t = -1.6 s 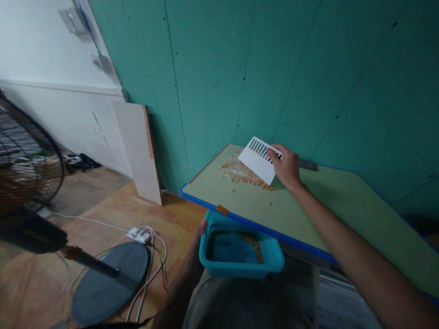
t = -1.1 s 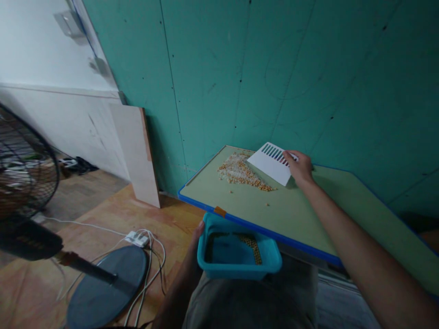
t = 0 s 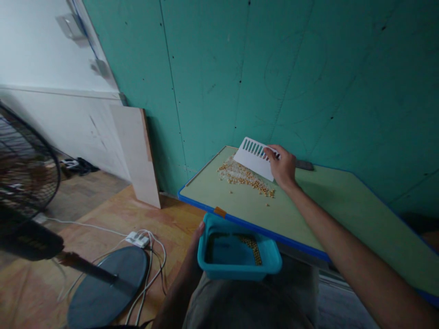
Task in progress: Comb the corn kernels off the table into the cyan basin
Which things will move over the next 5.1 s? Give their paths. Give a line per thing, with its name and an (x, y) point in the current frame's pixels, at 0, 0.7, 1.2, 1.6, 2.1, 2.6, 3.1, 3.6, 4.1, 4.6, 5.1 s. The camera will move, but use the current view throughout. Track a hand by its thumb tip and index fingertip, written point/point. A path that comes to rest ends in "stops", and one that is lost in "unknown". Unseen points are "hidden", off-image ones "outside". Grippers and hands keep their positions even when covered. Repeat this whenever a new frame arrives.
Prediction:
white slotted plastic comb scraper: (255, 158) (242, 167) (241, 170) (244, 167) (244, 169) (241, 171) (237, 174) (232, 175) (226, 177) stops
yellow corn kernels: (246, 178) (246, 181) (245, 185) (245, 184) (244, 186) (245, 191) (240, 192) (237, 193) (233, 194) stops
right hand: (265, 148)/(264, 150) (249, 158)/(246, 157) (249, 158)/(247, 157) (252, 157)/(250, 156) (251, 157)/(250, 156) (250, 158)/(249, 158) (244, 162)/(242, 161) (239, 166)/(237, 163) (230, 168)/(227, 167) stops

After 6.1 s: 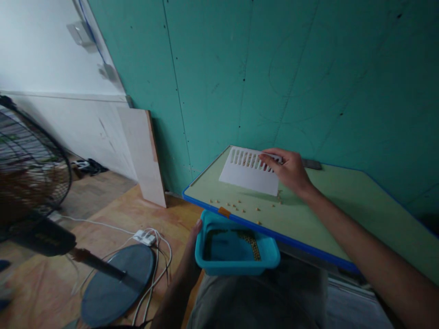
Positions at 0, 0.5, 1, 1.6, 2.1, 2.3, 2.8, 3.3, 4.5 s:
white slotted plastic comb scraper: (250, 171) (272, 172) (265, 175) (255, 179) (250, 181) (251, 182) (248, 184) (247, 187) (245, 194)
cyan plastic basin: (236, 247) (230, 245) (234, 245) (234, 246) (240, 249) (243, 251) (241, 249) (246, 251) (246, 251)
yellow corn kernels: (237, 206) (237, 206) (249, 189) (257, 200) (258, 204) (258, 205) (259, 207) (257, 210) (248, 217)
left hand: (204, 221)/(209, 221) (197, 218)/(210, 219) (201, 218)/(215, 218) (201, 219)/(215, 218) (207, 220)/(219, 220) (208, 221)/(219, 221) (207, 220)/(217, 221) (213, 221)/(226, 218) (211, 222)/(224, 218)
right hand: (261, 157)/(259, 157) (281, 158)/(280, 158) (275, 160)/(274, 161) (264, 164)/(263, 165) (259, 165)/(257, 167) (259, 166)/(257, 168) (256, 167)/(254, 169) (255, 170)/(254, 172) (254, 176)/(255, 179)

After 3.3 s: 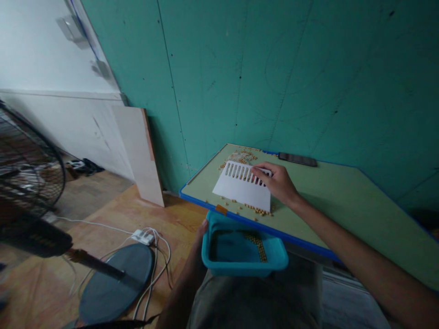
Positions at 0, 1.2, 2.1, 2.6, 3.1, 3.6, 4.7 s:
white slotted plastic comb scraper: (244, 186) (242, 193) (239, 196) (238, 195) (256, 179) (256, 185) (248, 199)
cyan plastic basin: (243, 249) (243, 249) (231, 241) (230, 239) (233, 244) (250, 251) (251, 252)
yellow corn kernels: (252, 208) (243, 216) (231, 213) (236, 163) stops
left hand: (209, 220)/(223, 216) (208, 220)/(221, 217) (199, 217)/(212, 213) (199, 215)/(211, 213) (201, 218)/(209, 218) (213, 223)/(225, 216) (216, 222)/(225, 217)
right hand: (251, 169)/(250, 171) (250, 174)/(251, 178) (248, 176)/(250, 181) (247, 177)/(249, 180) (264, 162)/(263, 164) (263, 168)/(263, 171) (255, 180)/(255, 182)

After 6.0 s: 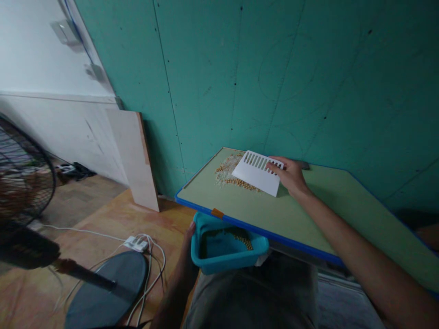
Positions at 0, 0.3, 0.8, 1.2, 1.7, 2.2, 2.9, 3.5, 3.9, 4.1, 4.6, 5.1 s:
white slotted plastic comb scraper: (259, 173) (256, 174) (254, 175) (252, 176) (251, 177) (249, 179) (249, 182) (252, 183) (259, 183) (257, 185) stops
cyan plastic basin: (228, 246) (230, 246) (231, 247) (231, 251) (235, 256) (235, 255) (229, 250) stops
yellow corn kernels: (233, 178) (233, 180) (235, 184) (235, 185) (235, 188) (234, 193) (232, 195) (232, 199) (231, 199) (230, 203) (230, 208) (231, 214)
left hand: (197, 220)/(211, 220) (197, 222)/(211, 219) (200, 223)/(213, 221) (207, 230)/(218, 227) (211, 232)/(223, 229) (210, 232)/(221, 228) (203, 231)/(209, 225) (203, 229)/(213, 227) (203, 230)/(212, 226) (203, 229)/(214, 227) (198, 236)/(194, 223) (200, 235)/(199, 222)
right hand: (266, 163)/(267, 158) (264, 164)/(265, 159) (261, 165)/(262, 161) (261, 166)/(262, 161) (258, 167)/(259, 162) (257, 169)/(256, 164) (255, 170)/(254, 165) (258, 168)/(257, 166) (262, 166)/(262, 165) (261, 168)/(260, 168) (261, 169)/(260, 168) (259, 171)/(258, 170)

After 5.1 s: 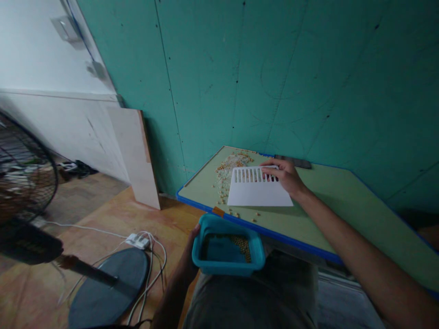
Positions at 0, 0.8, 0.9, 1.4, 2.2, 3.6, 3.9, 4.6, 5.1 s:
white slotted plastic comb scraper: (258, 186) (247, 193) (246, 194) (241, 197) (243, 183) (242, 185) (241, 187) stops
yellow corn kernels: (232, 212) (233, 213) (233, 214) (233, 216) (239, 157) (224, 198) (223, 200) (221, 203) (221, 206)
left hand: (201, 232)/(200, 220) (201, 225)/(212, 224) (202, 225)/(213, 224) (201, 227)/(207, 224) (207, 230)/(219, 228) (208, 230)/(219, 227) (209, 229)/(220, 226) (202, 227)/(211, 224) (193, 224)/(200, 219)
right hand: (261, 169)/(259, 168) (253, 178)/(254, 177) (253, 179)/(254, 178) (249, 182)/(251, 179) (255, 169)/(256, 168) (252, 170)/(251, 169) (251, 170)/(249, 170) (249, 172)/(247, 172) (249, 173)/(246, 173)

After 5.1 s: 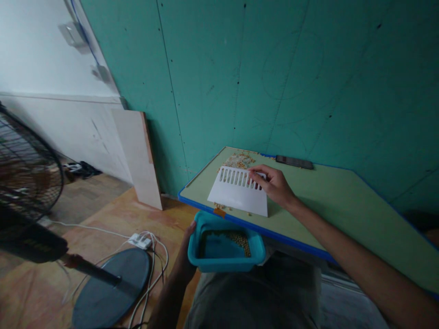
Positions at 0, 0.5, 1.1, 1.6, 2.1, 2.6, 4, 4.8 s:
white slotted plastic comb scraper: (240, 190) (239, 191) (236, 194) (237, 188) (247, 175) (240, 187) (253, 180) (269, 166)
yellow corn kernels: (222, 207) (221, 208) (219, 213) (240, 160) (240, 160) (240, 160) (231, 166) (242, 172)
left hand: (195, 224)/(201, 219) (196, 222)/(203, 217) (196, 221)/(207, 218) (196, 220)/(205, 218) (198, 221)/(210, 217) (201, 222)/(213, 217) (198, 223)/(207, 218) (199, 223)/(212, 220)
right hand: (250, 174)/(247, 174) (249, 174)/(246, 174) (246, 177)/(243, 176) (250, 171)/(248, 170) (262, 163)/(260, 161) (249, 175)/(246, 171) (263, 166)/(261, 166) (283, 154)/(281, 153)

